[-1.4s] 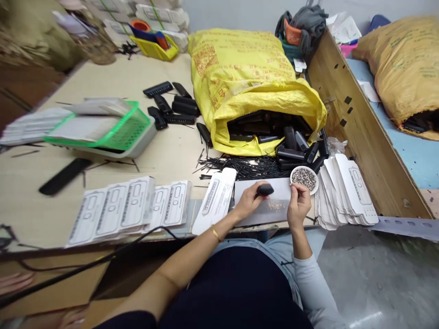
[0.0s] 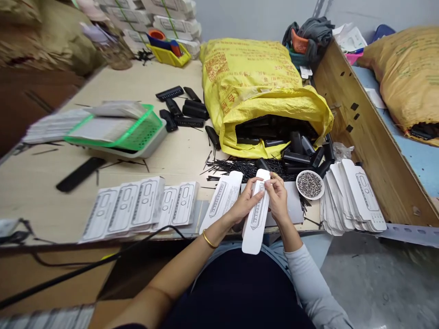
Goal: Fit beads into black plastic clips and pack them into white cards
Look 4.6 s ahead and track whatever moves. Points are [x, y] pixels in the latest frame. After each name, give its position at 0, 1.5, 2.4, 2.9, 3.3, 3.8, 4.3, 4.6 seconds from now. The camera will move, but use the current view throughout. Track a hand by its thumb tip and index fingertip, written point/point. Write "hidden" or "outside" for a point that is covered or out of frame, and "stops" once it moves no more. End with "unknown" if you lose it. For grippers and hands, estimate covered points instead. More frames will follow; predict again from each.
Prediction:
black plastic clip: [263, 164] [276, 192] hidden hidden hidden hidden hidden hidden
white printed card box: [257, 212] [256, 201] [263, 189] [265, 190] [255, 188] [205, 184] [165, 201] [165, 201]
left hand: [266, 193]/[263, 181] [263, 214]/[264, 189] [263, 200]/[265, 174] [270, 202]/[269, 189] [273, 197]/[260, 173] [219, 185]/[208, 175] [242, 153]/[245, 141] [243, 140]/[245, 136]
right hand: [267, 183]/[267, 182] [287, 184]/[287, 188] [277, 189]/[273, 194] [273, 182]/[272, 180] [266, 189]/[262, 183] [281, 191]/[278, 182] [308, 189]/[307, 190] [312, 186]/[311, 184]

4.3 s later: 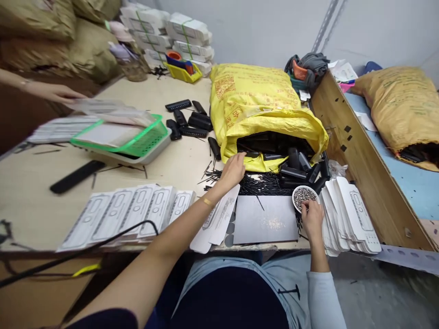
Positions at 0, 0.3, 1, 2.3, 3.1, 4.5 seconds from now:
black plastic clip: hidden hidden [254, 187] [258, 196] [271, 213] [257, 182]
white printed card box: [215, 218] [215, 218] [215, 218] [215, 218] [215, 218] [251, 228]
left hand: [242, 165]/[245, 154] [243, 153]/[245, 149] [253, 194]/[251, 181] [250, 189]/[255, 183] [275, 220]/[272, 208] [261, 208]/[260, 192]
right hand: [304, 204]/[303, 205] [308, 202]/[307, 200] [280, 202]/[281, 201] [278, 207]/[276, 208] [301, 210]/[301, 208] [265, 200]/[262, 201]

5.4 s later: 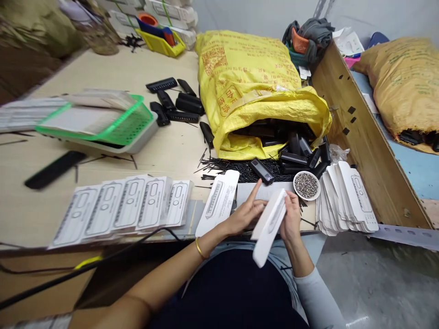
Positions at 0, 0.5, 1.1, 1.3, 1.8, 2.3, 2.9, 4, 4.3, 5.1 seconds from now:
black plastic clip: [261, 171] [263, 168] [257, 181] [253, 188] hidden hidden hidden hidden hidden hidden
white printed card box: [270, 225] [238, 181] [245, 195] [253, 187] [264, 183] [268, 188] [260, 193] [172, 202] stops
black plastic clip: hidden hidden hidden hidden hidden hidden hidden [292, 153] [264, 173] [253, 184]
left hand: [266, 211]/[268, 187] [240, 191]/[233, 170] [250, 204]/[252, 181] [254, 198]/[251, 173] [264, 194]/[262, 168] [268, 200]/[269, 185] [272, 203]/[262, 179] [287, 161]/[289, 154] [269, 179]/[262, 163] [249, 175]/[253, 175]
right hand: [285, 197]/[282, 194] [275, 172]/[273, 165] [255, 191]/[251, 174] [273, 176]/[271, 176] [297, 167]/[304, 164] [276, 180]/[282, 172] [263, 205]/[261, 191] [306, 188]/[304, 187] [286, 190]/[285, 190] [274, 194]/[271, 194]

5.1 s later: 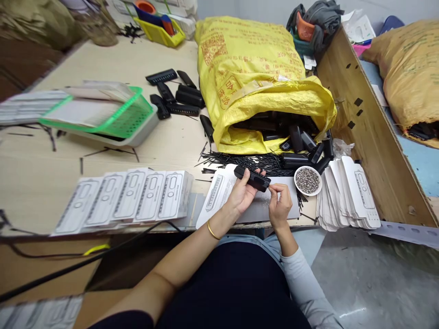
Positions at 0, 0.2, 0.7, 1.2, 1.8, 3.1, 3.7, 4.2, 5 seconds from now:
black plastic clip: [252, 178] [251, 177] [247, 169] [263, 173] [257, 164] [257, 164] [256, 160] [239, 169] hidden
white printed card box: [215, 193] [215, 193] [215, 193] [215, 193] [217, 188] [248, 214] [233, 178] [237, 174] [262, 180]
left hand: [249, 169]/[253, 169] [249, 168]/[251, 168] [243, 157]/[246, 156] [271, 175]/[265, 164] [231, 187]/[218, 163] [259, 183]/[249, 167] [239, 188]/[230, 168] [244, 183]/[234, 161] [265, 190]/[263, 181]
right hand: [273, 188]/[270, 189] [272, 189]/[270, 190] [277, 174]/[278, 168] [293, 179]/[291, 175] [237, 172]/[239, 172] [269, 185]/[267, 180] [258, 163]/[256, 149] [266, 163]/[266, 167] [267, 172]/[274, 160]

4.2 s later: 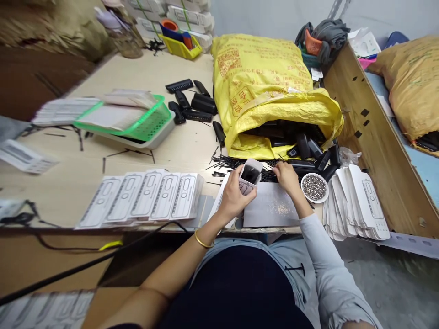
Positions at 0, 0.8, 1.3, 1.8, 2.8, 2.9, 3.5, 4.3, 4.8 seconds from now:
white printed card box: [249, 179] [273, 186] [261, 181] [251, 182] [156, 191] stops
black plastic clip: hidden hidden hidden hidden [300, 150] [301, 151] [270, 176] [264, 181] [264, 175]
left hand: [253, 188]/[245, 167] [273, 196]/[272, 186] [275, 190]/[261, 166] [256, 191]/[249, 168] [300, 167]/[302, 164] [296, 167]/[301, 164] [273, 172]/[271, 169] [262, 175]/[265, 172] [269, 181]/[267, 173]
right hand: [274, 169]/[273, 173] [277, 178]/[283, 167] [270, 175]/[265, 174] [271, 186]/[269, 174] [309, 190]/[306, 191] [310, 189]/[308, 190] [290, 190]/[291, 190] [283, 191]/[280, 192] [289, 196]/[288, 191]

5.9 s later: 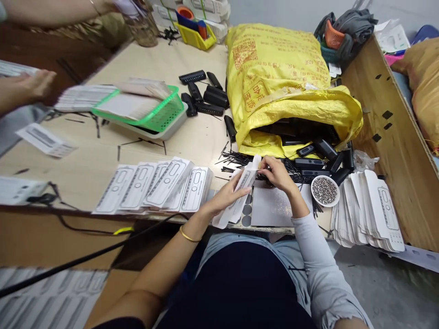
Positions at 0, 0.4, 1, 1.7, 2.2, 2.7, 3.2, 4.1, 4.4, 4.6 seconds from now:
black plastic clip: [263, 181] hidden hidden [272, 180] [282, 173] hidden hidden hidden hidden hidden
white printed card box: [240, 189] [263, 200] [269, 212] [249, 166] [267, 186] [275, 180] [284, 186] [277, 191] [204, 171] [184, 183]
left hand: [251, 189]/[250, 175] [268, 188]/[264, 168] [275, 191]/[259, 169] [259, 183]/[248, 161] [267, 194]/[270, 170] [274, 191]/[271, 167] [281, 193]/[280, 167] [281, 198]/[277, 175] [215, 173]/[205, 156] [252, 165]/[251, 150]
right hand: [258, 172]/[261, 172] [273, 177]/[271, 177] [278, 176]/[275, 177] [276, 178]/[267, 173] [293, 171]/[293, 159] [293, 173]/[290, 174] [296, 173]/[296, 173] [284, 196]/[279, 185] [310, 189]/[305, 185] [321, 192]/[319, 191]

